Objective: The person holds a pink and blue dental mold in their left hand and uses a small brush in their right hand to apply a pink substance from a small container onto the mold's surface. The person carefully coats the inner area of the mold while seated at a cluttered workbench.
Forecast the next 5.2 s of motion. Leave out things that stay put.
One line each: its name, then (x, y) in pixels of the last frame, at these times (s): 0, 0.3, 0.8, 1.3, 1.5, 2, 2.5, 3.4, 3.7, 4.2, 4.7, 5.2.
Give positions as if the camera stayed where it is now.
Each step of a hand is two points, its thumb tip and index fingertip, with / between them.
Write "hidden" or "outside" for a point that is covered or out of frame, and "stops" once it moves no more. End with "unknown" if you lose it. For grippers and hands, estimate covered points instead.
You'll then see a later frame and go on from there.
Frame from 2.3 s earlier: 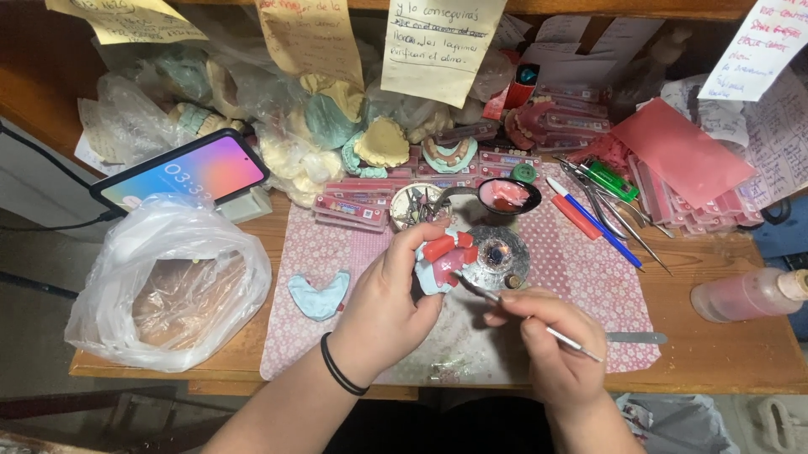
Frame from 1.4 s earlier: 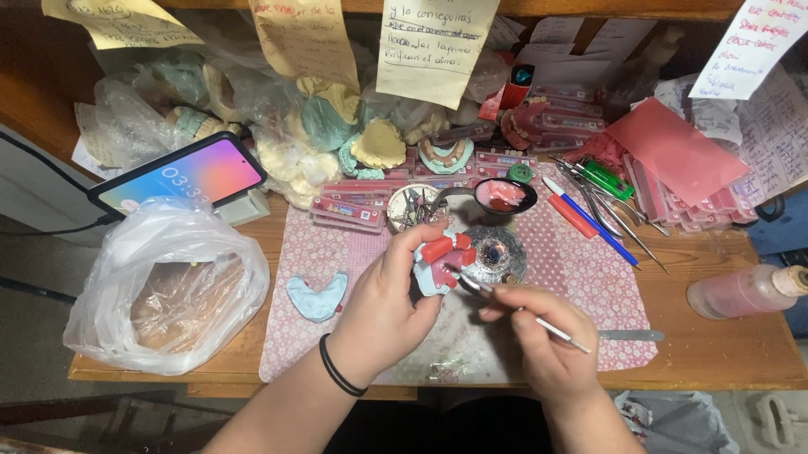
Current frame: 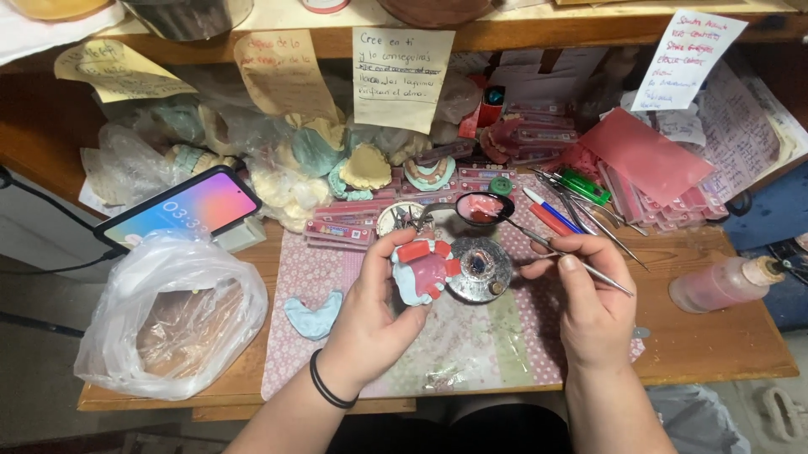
blue dental mold with pink wax: (423, 270) (425, 274) (439, 295) (452, 322) (450, 326) (443, 311) (428, 294) (429, 288) (428, 287) (421, 287) stops
slim metal wax spatula: (564, 256) (557, 286) (533, 305) (516, 319) (510, 311) (544, 307) (547, 244) (502, 311) (503, 326) (533, 282) (544, 281) (545, 283)
left hand: (425, 305)/(412, 235) (428, 309)/(413, 237) (439, 329)/(437, 252) (460, 342)/(464, 277) (458, 336)/(471, 282) (445, 315)/(452, 272) (425, 303)/(431, 260) (419, 309)/(427, 259) (421, 308)/(427, 260) (421, 297)/(424, 256) (420, 288)/(427, 256) (429, 290)/(427, 255)
right hand: (565, 258)/(558, 247) (563, 305)/(549, 274) (497, 341)/(520, 312) (486, 338)/(508, 320) (482, 336)/(501, 318) (525, 304)/(519, 278) (550, 241)/(540, 234) (510, 323)/(496, 310) (509, 329)/(493, 318) (543, 286)/(525, 276) (538, 274)/(531, 269) (541, 274)/(533, 270)

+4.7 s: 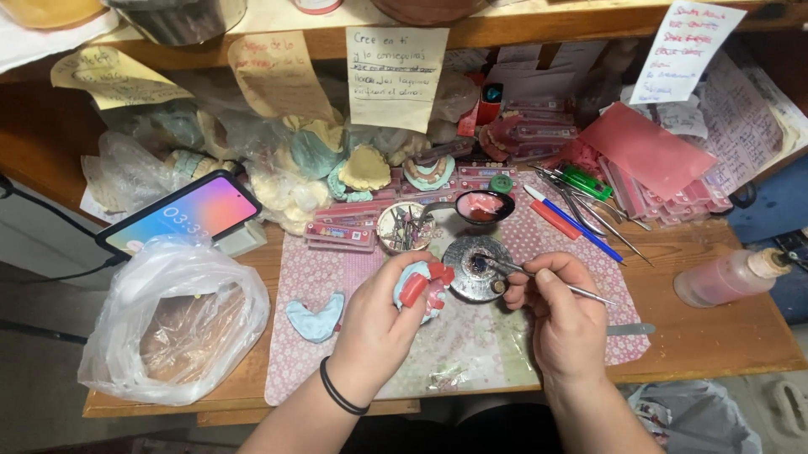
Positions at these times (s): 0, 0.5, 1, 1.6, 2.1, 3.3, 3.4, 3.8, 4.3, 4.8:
blue dental mold with pink wax: (420, 286) (423, 286) (426, 286) (430, 288) (430, 287) (430, 288) (430, 288) (431, 290) stops
slim metal wax spatula: (545, 280) (547, 282) (547, 282) (547, 290) (509, 326) (502, 333) (495, 338) (505, 326) (534, 302) (548, 244)
left hand: (420, 289)/(427, 257) (429, 291)/(427, 256) (431, 290)/(429, 258) (430, 300)/(432, 259) (429, 300)/(431, 262) (422, 308)/(429, 262) (421, 308)/(429, 262) (420, 309)/(430, 263) (425, 304)/(436, 265) (421, 311)/(429, 269)
right hand: (540, 273)/(533, 268) (543, 273)/(534, 269) (544, 275)/(536, 270) (540, 288)/(528, 279) (504, 328)/(483, 315) (493, 342)/(474, 328) (493, 342)/(473, 329) (498, 333)/(478, 318) (524, 297)/(510, 288) (549, 237)/(536, 230)

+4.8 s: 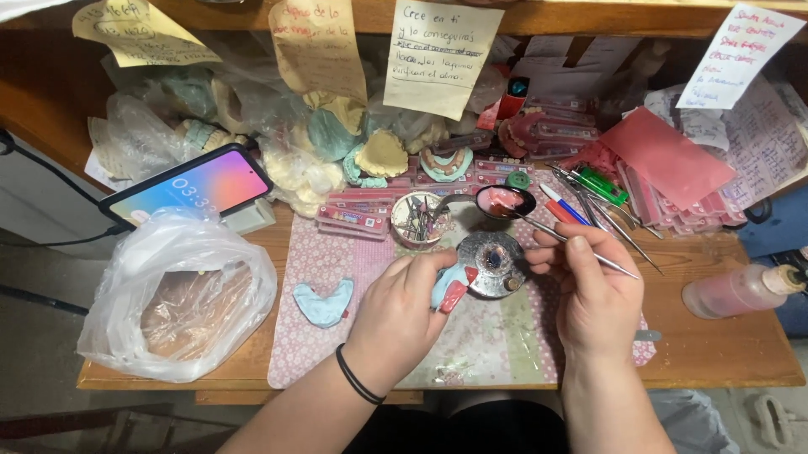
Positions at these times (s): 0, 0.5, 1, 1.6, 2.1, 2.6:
slim metal wax spatula: (571, 245) (531, 310) (531, 311) (533, 334) (532, 334) (516, 336)
left hand: (434, 304)/(447, 261) (439, 304)/(445, 262) (437, 301)/(445, 260) (442, 293)/(441, 260) stops
right hand: (573, 237)/(559, 229) (535, 315)/(519, 303) (535, 319)/(521, 305) (529, 335)/(513, 322) (530, 335)/(511, 322) (516, 342)/(497, 324)

